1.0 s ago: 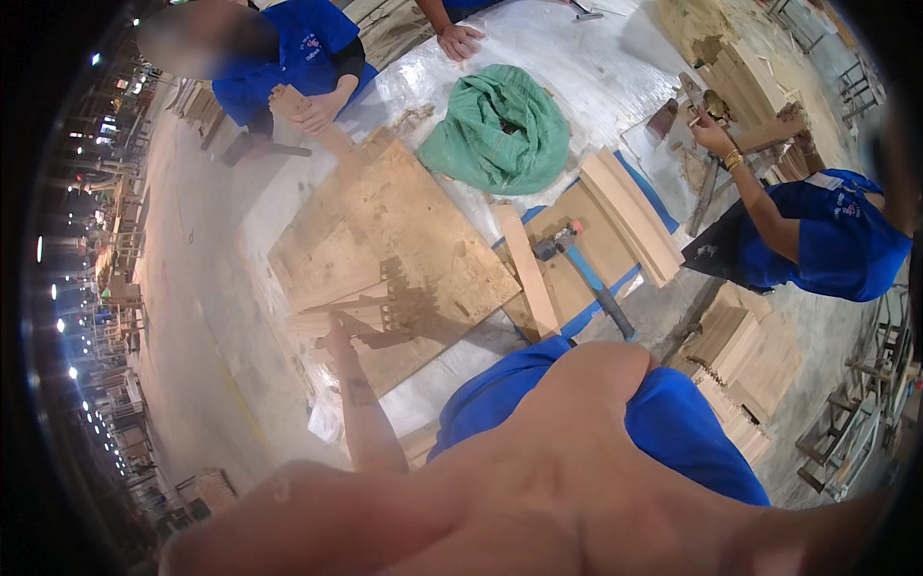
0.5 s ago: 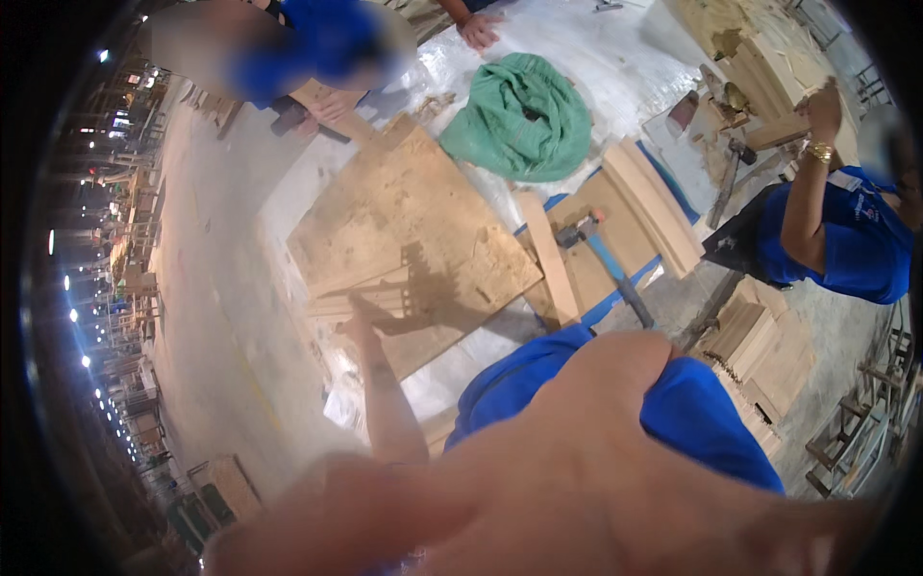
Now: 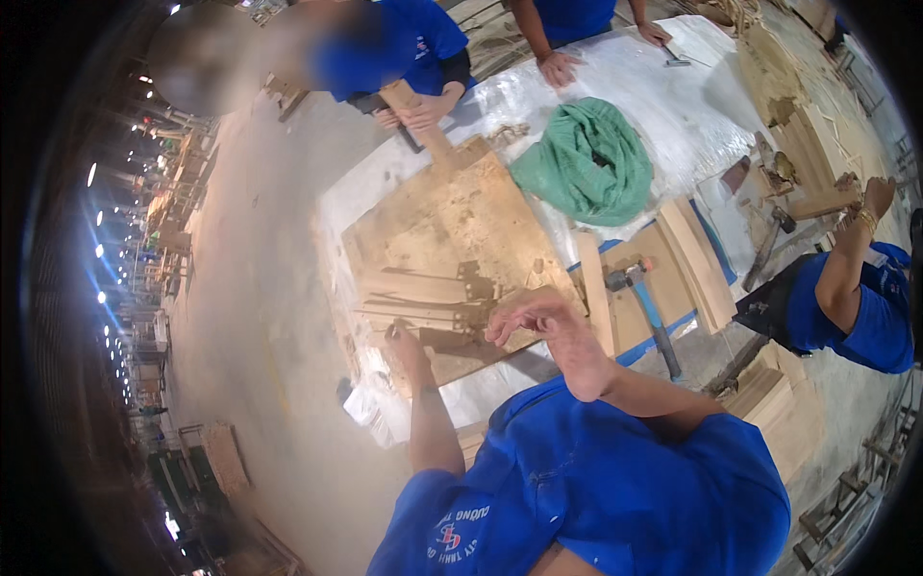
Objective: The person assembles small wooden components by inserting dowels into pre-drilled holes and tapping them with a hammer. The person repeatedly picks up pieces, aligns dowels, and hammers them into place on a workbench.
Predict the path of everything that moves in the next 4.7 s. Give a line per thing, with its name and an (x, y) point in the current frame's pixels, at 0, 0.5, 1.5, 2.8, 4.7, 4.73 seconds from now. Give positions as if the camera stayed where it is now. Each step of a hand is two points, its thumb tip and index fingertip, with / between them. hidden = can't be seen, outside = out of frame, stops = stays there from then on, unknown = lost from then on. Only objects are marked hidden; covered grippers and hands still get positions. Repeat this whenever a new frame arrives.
bundle of curved wooden slats: (698, 264) (698, 264) (697, 242) stops
left hand: (395, 316)/(391, 322) (433, 364)/(421, 360) (491, 363)/(481, 356) (501, 368)/(491, 362) (501, 372)/(496, 368) (502, 372)/(496, 369)
right hand: (560, 324)/(510, 314) (617, 261)/(624, 238) (684, 254)/(703, 217) stops

